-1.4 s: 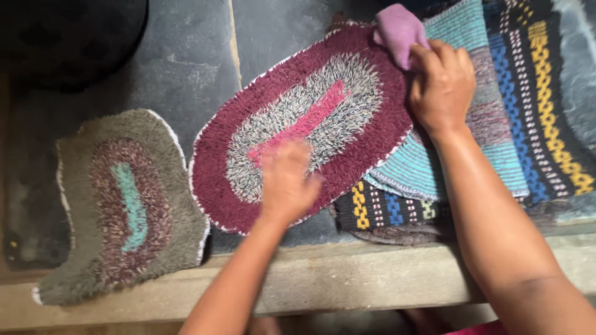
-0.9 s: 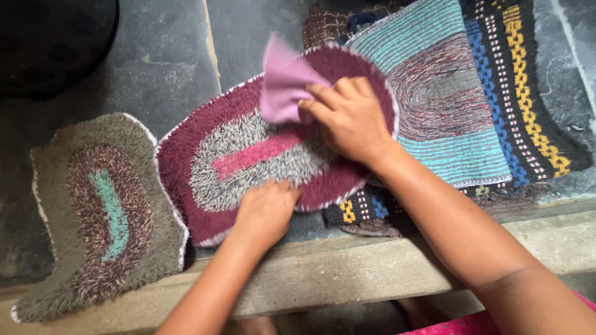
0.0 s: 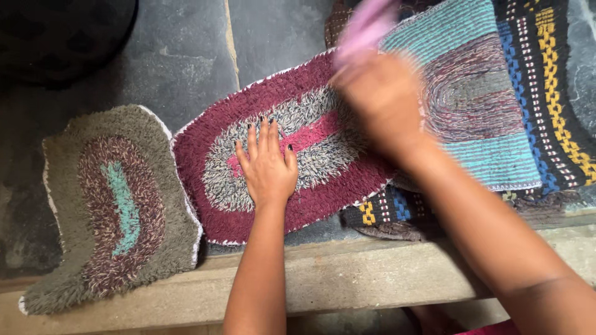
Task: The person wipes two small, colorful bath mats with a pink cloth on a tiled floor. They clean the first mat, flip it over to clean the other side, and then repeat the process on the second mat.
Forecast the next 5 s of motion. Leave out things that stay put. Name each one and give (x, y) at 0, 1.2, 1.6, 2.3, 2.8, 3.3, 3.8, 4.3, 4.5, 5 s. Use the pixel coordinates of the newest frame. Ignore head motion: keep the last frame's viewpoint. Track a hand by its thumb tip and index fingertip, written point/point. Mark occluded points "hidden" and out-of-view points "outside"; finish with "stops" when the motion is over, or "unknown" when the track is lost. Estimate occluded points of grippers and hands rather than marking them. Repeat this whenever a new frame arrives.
pink cleaning cloth: (365, 30) (303, 129) (317, 101) (439, 51) (432, 14) (326, 168) (374, 159) (361, 49) outside (302, 86)
right hand: (349, 98)/(340, 90) (332, 128)/(327, 124) (340, 132)/(319, 130) (381, 79)/(376, 73) (451, 45)/(454, 25) (368, 153)/(359, 158) (424, 129)/(385, 133) (392, 66)/(375, 60) (360, 64)/(347, 57) (324, 91)/(309, 80)

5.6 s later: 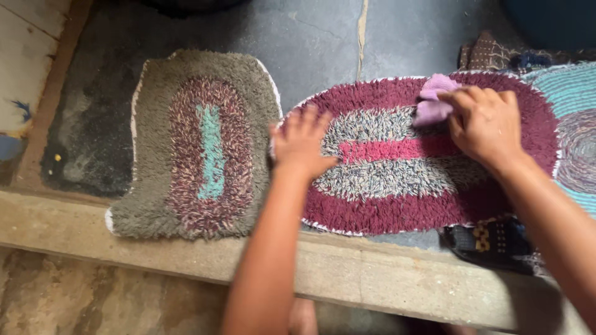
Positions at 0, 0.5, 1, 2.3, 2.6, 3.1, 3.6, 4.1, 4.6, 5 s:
pink cleaning cloth: (435, 100) (439, 37) (397, 50) (332, 75) (317, 205) (315, 135) (333, 103) (481, 122) (439, 57) (398, 126)
left hand: (340, 159)/(329, 112) (310, 135)/(305, 106) (289, 126)/(277, 121) (274, 124)/(278, 125) (272, 125)/(278, 127) (283, 124)/(274, 124) (285, 123)/(274, 120) (297, 114)/(290, 95) (338, 152)/(326, 99) (331, 144)/(304, 104)
right hand: (446, 109)/(434, 91) (431, 52)/(438, 28) (392, 76)/(393, 65) (356, 95)/(343, 85) (358, 211)/(343, 209) (338, 173)/(308, 161) (358, 135)/(321, 127) (443, 158)/(421, 151) (434, 91)/(423, 65) (420, 166)/(395, 144)

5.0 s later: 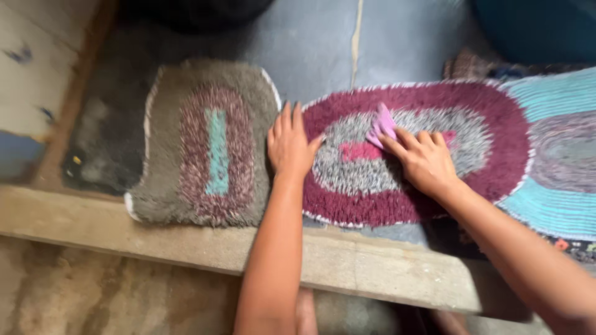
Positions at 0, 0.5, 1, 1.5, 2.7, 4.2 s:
maroon oval mat with grey and pink centre: (406, 149) (406, 149) (405, 136) (417, 136) (523, 178) (473, 142)
pink cleaning cloth: (382, 127) (513, 143) (551, 132) (426, 156) outside (544, 115)
left hand: (323, 144)/(299, 107) (357, 235)/(330, 172) (352, 178)/(354, 165) (339, 163)/(342, 153) (555, 162)/(538, 91) (414, 150)/(417, 138)
right hand: (402, 162)/(379, 142) (462, 155)/(505, 136) (495, 147)/(524, 127) (447, 161)/(445, 155) outside (480, 221)/(477, 210)

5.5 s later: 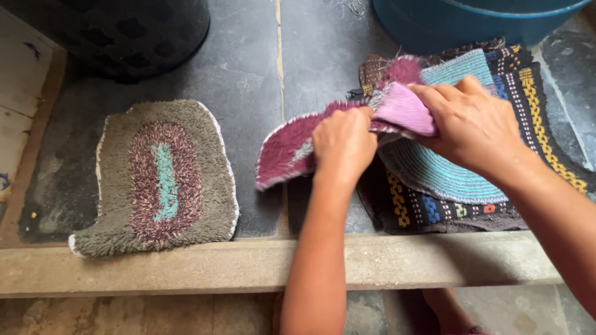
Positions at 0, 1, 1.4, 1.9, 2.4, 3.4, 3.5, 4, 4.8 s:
maroon oval mat with grey and pink centre: (340, 126) (360, 148) (356, 139) (344, 133) (350, 128) (306, 115) (306, 104) (298, 109) (277, 117)
pink cleaning cloth: (403, 110) (422, 112) (504, 53) (420, 86) (391, 100) outside outside (465, 0) outside
left hand: (365, 130)/(370, 121) (361, 176)/(365, 169) (350, 163)/(364, 156) (343, 125)/(354, 106) (359, 110)/(366, 63) (257, 61)/(284, 43) (254, 53)/(285, 34) (238, 45)/(270, 19) (225, 57)/(240, 39)
right hand: (422, 132)/(418, 99) (438, 120)/(429, 77) (506, 44)/(527, 54) (424, 106)/(421, 83) (404, 114)/(405, 77) (487, 13)/outside unknown

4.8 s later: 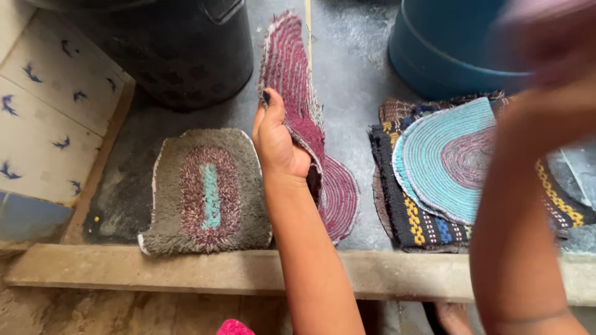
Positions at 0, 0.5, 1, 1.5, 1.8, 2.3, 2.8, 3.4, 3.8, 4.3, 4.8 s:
maroon oval mat with grey and pink centre: (305, 135) (315, 129) (331, 145) (349, 142) (333, 159) (346, 159) (356, 138) (359, 156) (349, 162) (335, 154) (331, 168)
pink cleaning cloth: (545, 37) (429, 105) (374, 137) (398, 129) (378, 125) (403, 112) (438, 94) (440, 62) (320, 121) (532, 50) (483, 45)
left hand: (270, 90)/(280, 77) (285, 89)/(299, 75) (300, 108)/(321, 100) (316, 120)/(334, 109) (307, 122)/(330, 110) (308, 117)/(328, 103) (294, 102)/(296, 89) (353, 108)/(346, 96) (313, 108)/(323, 105) (276, 114)/(302, 98) (267, 129)/(298, 111)

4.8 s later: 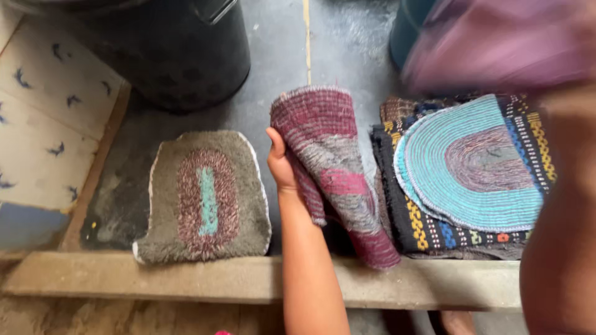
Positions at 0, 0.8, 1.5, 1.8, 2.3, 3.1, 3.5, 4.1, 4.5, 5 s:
maroon oval mat with grey and pink centre: (333, 172) (361, 166) (405, 146) (386, 182) (380, 179) (380, 181) (379, 179) stops
pink cleaning cloth: (498, 47) (398, 177) (495, 83) (355, 96) (452, 89) (421, 82) (403, 141) (331, 218) (522, 103) (383, 159)
left hand: (268, 132)/(300, 113) (290, 111)/(333, 86) (286, 125)/(300, 116) (303, 171)/(300, 166) (296, 182)/(296, 176) (295, 180)/(294, 174) (295, 182)/(294, 174) (293, 180)/(292, 173) (296, 180)/(286, 172) (329, 180)/(316, 161)
right hand: (452, 115)/(430, 99) (388, 153)/(377, 129) (485, 96)/(488, 63) (364, 139)/(353, 135) (441, 103)/(453, 94) (430, 109)/(426, 104) (431, 152)/(431, 147) (370, 217)/(359, 215) (486, 139)/(477, 116) (415, 158)/(410, 154)

